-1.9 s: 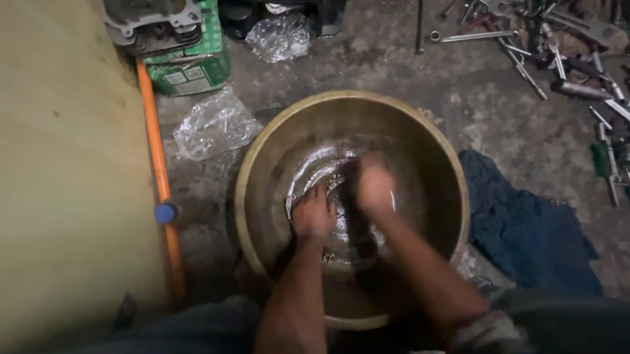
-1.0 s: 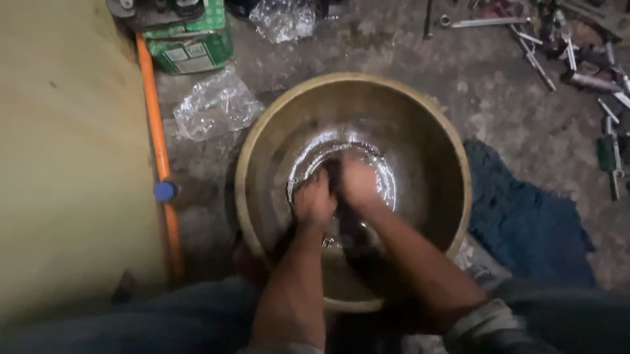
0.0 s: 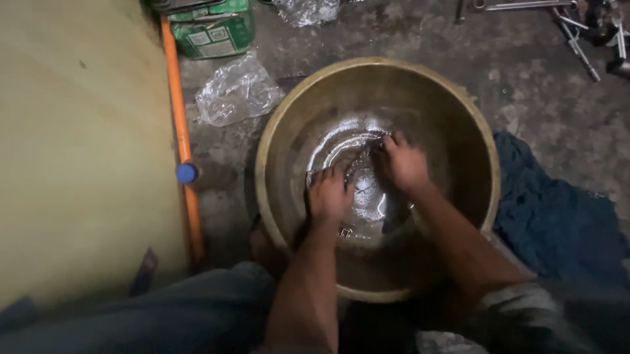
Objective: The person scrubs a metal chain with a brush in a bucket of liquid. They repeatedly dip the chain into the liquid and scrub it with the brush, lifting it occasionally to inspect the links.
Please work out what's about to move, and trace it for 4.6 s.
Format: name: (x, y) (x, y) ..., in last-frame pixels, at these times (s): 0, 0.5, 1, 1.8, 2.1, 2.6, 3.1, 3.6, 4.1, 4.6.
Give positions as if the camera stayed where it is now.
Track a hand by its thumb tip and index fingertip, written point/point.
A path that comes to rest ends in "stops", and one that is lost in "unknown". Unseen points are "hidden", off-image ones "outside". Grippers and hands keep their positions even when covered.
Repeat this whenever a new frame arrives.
dark scrub brush: (382, 159) (362, 160) (393, 146) (396, 147) (365, 168) (393, 154) (398, 136) (381, 155) (364, 169) (392, 152)
left hand: (351, 184)/(340, 162) (343, 186)/(335, 170) (345, 187)/(337, 174) (348, 188)/(338, 174) (350, 186)/(338, 173) (351, 184)/(338, 177) (353, 189)/(344, 175) stops
right hand: (383, 158)/(388, 143) (368, 164)/(371, 149) (397, 151)/(404, 133) (396, 159)/(408, 130) (368, 177)/(371, 150) (394, 165)/(398, 148) (400, 149)/(410, 120) (379, 158)/(389, 142) (366, 182)/(370, 144) (388, 160)/(393, 142)

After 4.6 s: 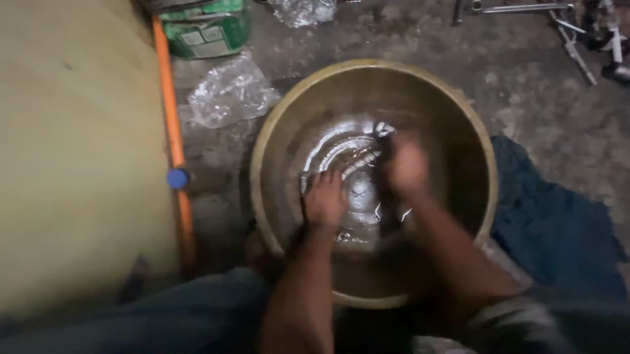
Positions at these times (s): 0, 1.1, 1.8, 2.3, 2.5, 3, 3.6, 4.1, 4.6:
metal chain: (356, 167) (345, 168) (360, 156) (350, 163) (349, 168) (347, 165) (347, 162) (347, 159) (353, 166)
dark scrub brush: (387, 151) (346, 163) (345, 169) (370, 160) (365, 167) (358, 164) (365, 162) (350, 156) (392, 147)
right hand: (383, 160)/(387, 141) (352, 157)/(353, 150) (353, 171)/(352, 156) (378, 166)/(380, 169) (374, 172)/(378, 173) (371, 169)/(374, 170) (359, 158)/(376, 166) (363, 154)/(371, 153) (388, 146)/(405, 156)

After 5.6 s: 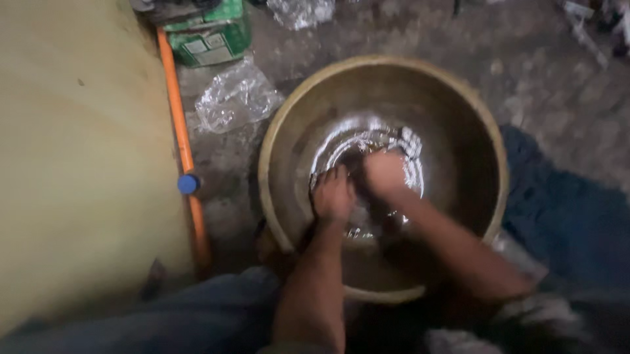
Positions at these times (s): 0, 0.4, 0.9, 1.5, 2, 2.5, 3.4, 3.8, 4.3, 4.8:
metal chain: (355, 169) (353, 169) (362, 165) (356, 169) (379, 163) (384, 159) (350, 166) (353, 164) (349, 168) (377, 160)
dark scrub brush: (356, 164) (362, 168) (398, 147) (364, 167) (346, 172) (348, 168) (368, 162) (382, 155) (362, 164) (347, 172)
left hand: (349, 181)/(342, 168) (348, 184)/(340, 171) (348, 186)/(340, 177) (348, 182)/(342, 171) (335, 180)/(333, 168) (340, 192)/(334, 174) (343, 182)/(330, 171) (341, 184)/(329, 175) (342, 186)/(330, 176) (336, 177)/(331, 166)
right hand: (374, 166)/(375, 167) (374, 171)/(377, 170) (396, 140)/(412, 150) (363, 166)/(377, 168) (352, 173)/(357, 175) (344, 166)/(356, 169) (365, 162)/(383, 168) (386, 165)/(397, 163) (372, 173)/(377, 172) (345, 174)/(359, 175)

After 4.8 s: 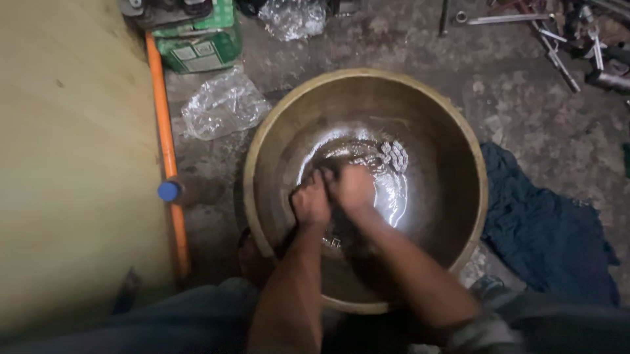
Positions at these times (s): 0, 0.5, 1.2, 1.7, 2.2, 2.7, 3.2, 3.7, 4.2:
metal chain: (360, 161) (362, 158) (340, 168) (344, 167) (343, 169) (346, 168) (343, 171) (347, 163) (354, 148)
dark scrub brush: (331, 172) (333, 171) (367, 162) (381, 156) (385, 151) (378, 164) (378, 154) (386, 139) (331, 168)
left hand: (319, 177)/(315, 166) (325, 191)/(316, 173) (327, 190)/(319, 176) (329, 185)/(322, 175) (325, 185)/(320, 172) (329, 184)/(319, 174) (335, 190)/(320, 173) (328, 178)/(323, 171) (319, 186)/(311, 174)
right hand: (329, 174)/(343, 175) (333, 176)/(345, 176) (364, 165)/(377, 167) (374, 155)/(390, 161) (379, 152)/(391, 150) (375, 162)/(386, 158) (393, 161)/(391, 137) (397, 146)/(401, 130) (334, 177)/(344, 164)

